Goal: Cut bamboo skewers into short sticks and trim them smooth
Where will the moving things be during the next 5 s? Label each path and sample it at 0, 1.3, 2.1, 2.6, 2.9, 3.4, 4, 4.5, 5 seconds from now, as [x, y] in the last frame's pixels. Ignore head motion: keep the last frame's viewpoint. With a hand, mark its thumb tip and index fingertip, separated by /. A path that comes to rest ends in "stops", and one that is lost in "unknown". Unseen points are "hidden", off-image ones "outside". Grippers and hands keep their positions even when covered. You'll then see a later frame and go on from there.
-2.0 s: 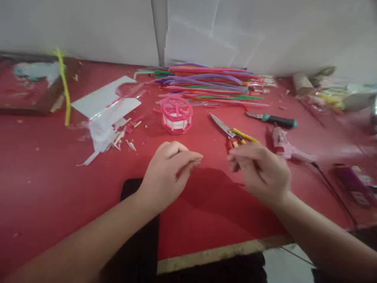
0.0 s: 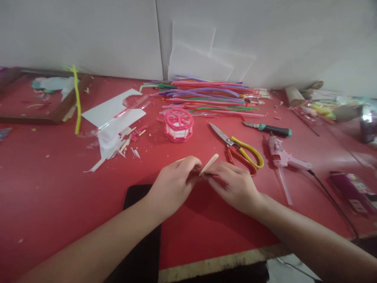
scissors with red and yellow handles: [230, 143] [230, 143] [230, 143] [236, 147] [256, 177] [256, 198] [254, 199] [252, 199] [249, 174]
long bamboo skewer: [209, 164] [212, 170] [217, 168] [218, 172] [197, 145] [200, 163] [202, 168] stops
short bamboo stick: hidden [201, 180] hidden hidden [200, 177] [203, 194] [204, 200] [204, 201] [202, 203]
left hand: [195, 176]/[199, 171] [195, 179]/[201, 169] [200, 180]/[199, 172] [200, 179]/[201, 184] [204, 182]/[199, 167] [212, 210]/[203, 176] [212, 216]/[210, 191] [210, 216]/[210, 193] [207, 219]/[213, 191]
right hand: [212, 175]/[201, 175] [203, 178]/[200, 181] [234, 158]/[233, 153] [253, 159]/[254, 152] [264, 185]/[272, 183] [272, 210]/[288, 205] [269, 207]/[283, 204] [269, 212]/[281, 203] unknown

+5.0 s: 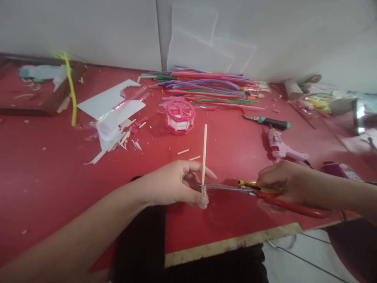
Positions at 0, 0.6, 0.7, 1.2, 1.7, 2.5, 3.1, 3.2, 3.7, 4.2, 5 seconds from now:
scissors with red and yellow handles: [250, 163] [247, 137] [240, 140] [224, 155] [223, 160] [225, 169] stops
long bamboo skewer: [204, 160] [248, 70] [238, 73] [212, 113] [236, 126] [257, 142] [260, 156] [260, 155] [251, 140] [265, 156] [264, 153]
short bamboo stick: [205, 191] [200, 166] [201, 165] [197, 164] stops
left hand: [210, 206]/[215, 180] [193, 168]/[198, 168] [194, 167]/[199, 168] [193, 150]/[190, 149] [196, 162]/[202, 161] [205, 170]/[211, 169] [208, 170]/[213, 172] [207, 169]/[212, 173] [202, 167]/[208, 170] [209, 170]/[212, 174] [203, 168]/[206, 181]

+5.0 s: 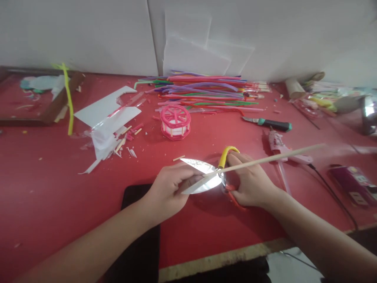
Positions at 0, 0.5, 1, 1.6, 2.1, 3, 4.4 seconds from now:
scissors with red and yellow handles: [220, 175] [221, 181] [223, 181] [218, 171] [222, 147] [233, 141] [233, 141]
long bamboo skewer: [262, 160] [259, 156] [257, 154] [260, 143] [171, 105] [232, 172] [235, 177]
left hand: [199, 176]/[201, 191] [204, 179]/[189, 198] [205, 182]/[198, 201] [190, 177]/[200, 187] [176, 148]/[181, 152] [189, 182]/[196, 185] [189, 184]/[196, 191]
right hand: [227, 181]/[229, 175] [227, 186]/[228, 179] [229, 187]/[226, 179] [212, 190]/[219, 164] [225, 160]/[232, 148] [217, 180]/[208, 180] [216, 184]/[211, 188]

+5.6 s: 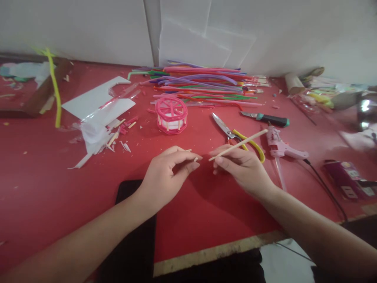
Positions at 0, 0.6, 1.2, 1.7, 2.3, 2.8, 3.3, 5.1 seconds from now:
long bamboo skewer: [238, 145] [216, 165] [225, 175] [230, 177] [211, 173] [205, 172] [210, 170] [186, 147]
short bamboo stick: [196, 160] [198, 171] hidden hidden hidden hidden [199, 175] [195, 174]
left hand: [195, 162]/[200, 159] [194, 171]/[198, 176] [194, 173]/[194, 180] [193, 175]/[206, 167] [192, 173]/[201, 165] [191, 174]/[197, 167] [191, 174]/[198, 168] [203, 182]/[188, 164]
right hand: [216, 160]/[211, 158] [205, 170]/[200, 171] [204, 173]/[201, 176] [209, 180]/[203, 174] [212, 175]/[204, 168] [207, 174]/[200, 168] [204, 173]/[202, 166] [253, 152]/[259, 149]

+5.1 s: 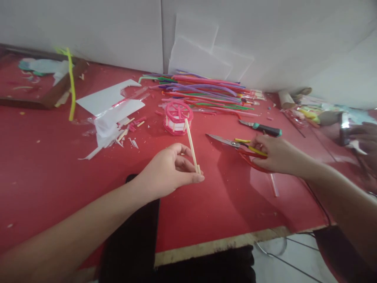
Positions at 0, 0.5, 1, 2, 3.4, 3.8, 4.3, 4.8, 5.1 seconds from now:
scissors with red and yellow handles: [234, 144] [254, 176] [249, 183] [247, 187] hidden [223, 148] [220, 161] [219, 171] [218, 168]
long bamboo skewer: [191, 146] [197, 157] [202, 166] [203, 168] hidden [205, 117] [219, 140] [239, 161] [235, 150]
short bamboo stick: [199, 170] [202, 182] [205, 191] [205, 192] [200, 168] [196, 166] hidden hidden hidden
left hand: [205, 178]/[192, 162] [208, 194]/[202, 175] [208, 206]/[213, 185] [212, 210]/[213, 188] [194, 170]/[195, 172] [189, 150]/[182, 141] [189, 157]/[195, 159] [196, 169]/[203, 173] [195, 166]/[202, 169]
right hand: [249, 157]/[255, 154] [270, 187]/[274, 187] [265, 190]/[265, 188] [261, 181]/[263, 177] unknown

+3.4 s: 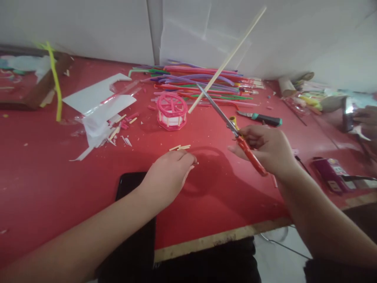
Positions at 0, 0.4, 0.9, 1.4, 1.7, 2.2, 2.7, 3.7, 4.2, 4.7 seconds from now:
scissors with red and yellow handles: hidden [221, 142] [217, 156] [216, 166] [215, 163] [212, 163] [214, 165] [213, 162] [214, 164] [216, 168]
long bamboo skewer: hidden [201, 110] [214, 133] [236, 153] [232, 143] [227, 147] [227, 144] [225, 142] [231, 147] [234, 150]
left hand: [191, 165]/[193, 167] [184, 145]/[176, 136] [183, 152]/[190, 154] [192, 164]/[199, 168] [191, 162]/[198, 165] [189, 163]/[197, 164] [189, 163]/[196, 165] [186, 162]/[195, 163] [186, 161]/[199, 166] [188, 165]/[199, 169]

